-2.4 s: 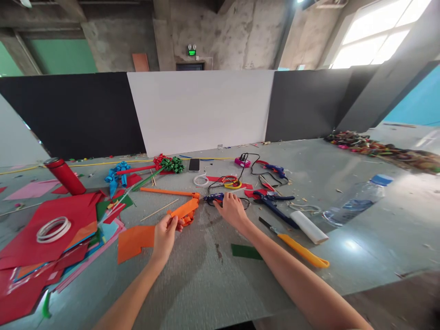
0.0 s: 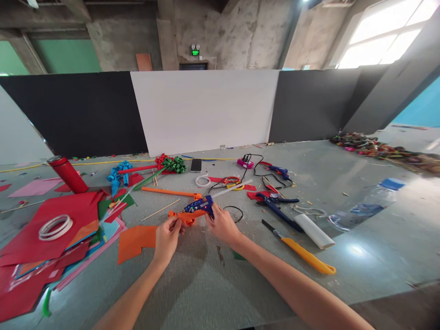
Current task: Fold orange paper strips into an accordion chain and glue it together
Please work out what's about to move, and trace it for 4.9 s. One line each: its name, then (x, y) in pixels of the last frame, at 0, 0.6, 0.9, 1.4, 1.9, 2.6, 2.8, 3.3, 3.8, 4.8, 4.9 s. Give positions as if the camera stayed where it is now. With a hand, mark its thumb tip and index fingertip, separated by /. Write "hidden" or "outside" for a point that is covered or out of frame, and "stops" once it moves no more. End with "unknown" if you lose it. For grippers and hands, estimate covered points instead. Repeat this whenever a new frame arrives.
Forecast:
blue hot glue gun: (202, 205) (206, 202) (210, 198) (213, 194) (219, 194) stops
left hand: (182, 219)/(184, 223) (180, 217)/(181, 221) (178, 216)/(180, 221) (178, 215)/(180, 221) (181, 217)/(182, 222) (183, 219)/(181, 221) (185, 221)/(183, 223) (188, 223)/(185, 225) (191, 225)/(191, 224) stops
right hand: (208, 213)/(205, 209) (212, 209)/(210, 202) (215, 206)/(213, 200) (218, 202)/(217, 196) (220, 199)/(225, 195) (206, 217)/(200, 216) (204, 218)/(199, 218) (198, 219)/(199, 206) (197, 221)/(191, 216) (200, 218)/(196, 216) (200, 218)/(196, 216)

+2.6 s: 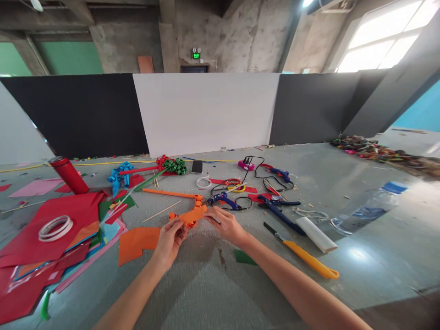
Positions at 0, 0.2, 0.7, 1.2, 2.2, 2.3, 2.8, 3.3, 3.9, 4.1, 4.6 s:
left hand: (184, 221)/(182, 223) (187, 223)/(184, 225) (189, 225)/(186, 227) (192, 227)/(192, 226) (194, 228)/(193, 220) (194, 228)/(193, 221) (195, 229)/(193, 222) (192, 228)/(193, 222) stops
right hand: (207, 219)/(201, 218) (206, 220)/(201, 220) (200, 222)/(200, 208) (199, 223)/(193, 218) (201, 220)/(197, 218) (201, 220)/(197, 218) (201, 220)/(197, 220) stops

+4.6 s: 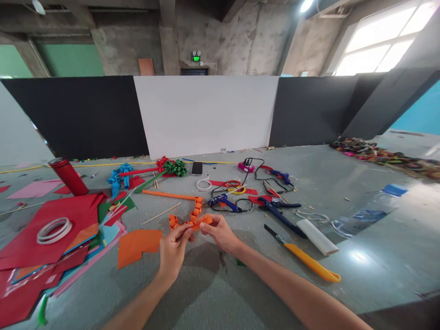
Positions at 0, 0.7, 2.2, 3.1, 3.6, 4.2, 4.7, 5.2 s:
left hand: (191, 229)/(193, 226) (189, 228)/(191, 226) (196, 231)/(196, 233) (192, 228)/(193, 231) (193, 228)/(195, 230) (198, 232)/(199, 238) stops
right hand: (200, 225)/(197, 225) (202, 221)/(199, 223) (198, 225)/(203, 234) (203, 217)/(204, 228) (202, 219)/(204, 225) (197, 224)/(199, 232) (195, 225)/(198, 234) (197, 222)/(201, 231)

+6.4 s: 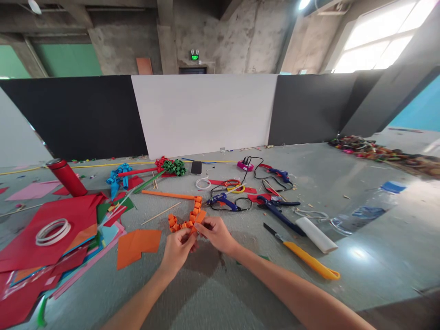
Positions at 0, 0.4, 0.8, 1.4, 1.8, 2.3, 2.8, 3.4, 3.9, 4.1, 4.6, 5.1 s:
orange paper strip: (197, 222) (198, 224) (199, 224) (200, 222) (190, 216) (191, 216) (200, 222) (202, 220) (199, 222) (199, 221) (202, 218) (202, 217)
orange paper accordion chain: (188, 225) (188, 225) (188, 225) (188, 225) (188, 225) (188, 225) (188, 225) (188, 225) (188, 225) (188, 225) (188, 225) (190, 234)
left hand: (198, 233)/(197, 242) (200, 233)/(197, 246) (201, 234)/(199, 246) (198, 232)/(197, 243) (191, 226)/(192, 236) (191, 227)/(192, 236) (198, 231)/(197, 243) (197, 231)/(198, 242) (196, 230)/(198, 242) (194, 228)/(196, 240) (168, 218)/(169, 212) (176, 224)/(178, 215)
right hand: (195, 224)/(200, 235) (202, 216)/(205, 228) (207, 211)/(209, 226) (209, 208)/(209, 222) (204, 213)/(206, 217) (206, 212)/(203, 225) (196, 227)/(197, 231) (195, 227)/(196, 235) (207, 209)/(208, 218) (208, 209)/(209, 219) (199, 218)/(201, 231) (198, 220)/(196, 222)

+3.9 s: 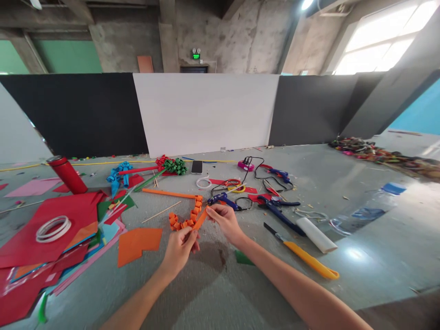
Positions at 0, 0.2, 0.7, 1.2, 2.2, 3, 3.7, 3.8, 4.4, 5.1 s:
orange paper accordion chain: (188, 223) (188, 223) (188, 223) (191, 232) (195, 228) (196, 233) stops
left hand: (197, 229)/(198, 241) (194, 227)/(197, 238) (169, 216)/(170, 211) (176, 223)/(178, 214) (185, 223)/(181, 213) (194, 236)/(196, 227) (193, 233)/(198, 230) (194, 233)/(199, 230) (191, 234)/(198, 230) (194, 234)/(200, 234)
right hand: (208, 208)/(208, 217) (209, 208)/(209, 218) (200, 217)/(201, 229) (198, 219)/(196, 220) (204, 217)/(200, 216) (201, 218)/(196, 220) (198, 220)/(199, 226) (198, 221)/(198, 227) (200, 217)/(203, 227) (201, 216)/(204, 225)

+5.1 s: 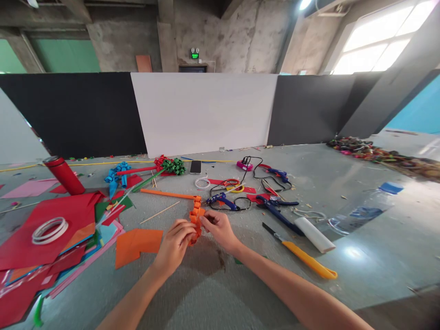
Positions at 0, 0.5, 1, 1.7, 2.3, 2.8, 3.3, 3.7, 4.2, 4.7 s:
left hand: (192, 234)/(198, 234) (194, 236)/(199, 228) (195, 235)/(200, 234) (190, 232)/(195, 233) (189, 230)/(192, 235) (189, 229)/(192, 235) (185, 222)/(189, 219) (182, 219)/(182, 214) (184, 224)/(186, 219) (185, 226)/(186, 219)
right hand: (200, 217)/(203, 225) (198, 219)/(200, 223) (197, 220)/(201, 224) (196, 221)/(199, 226) (198, 219)/(202, 230) (198, 221)/(199, 230) (196, 225)/(194, 221) (192, 233)/(194, 230) (193, 230)/(191, 232) (194, 232)/(189, 233)

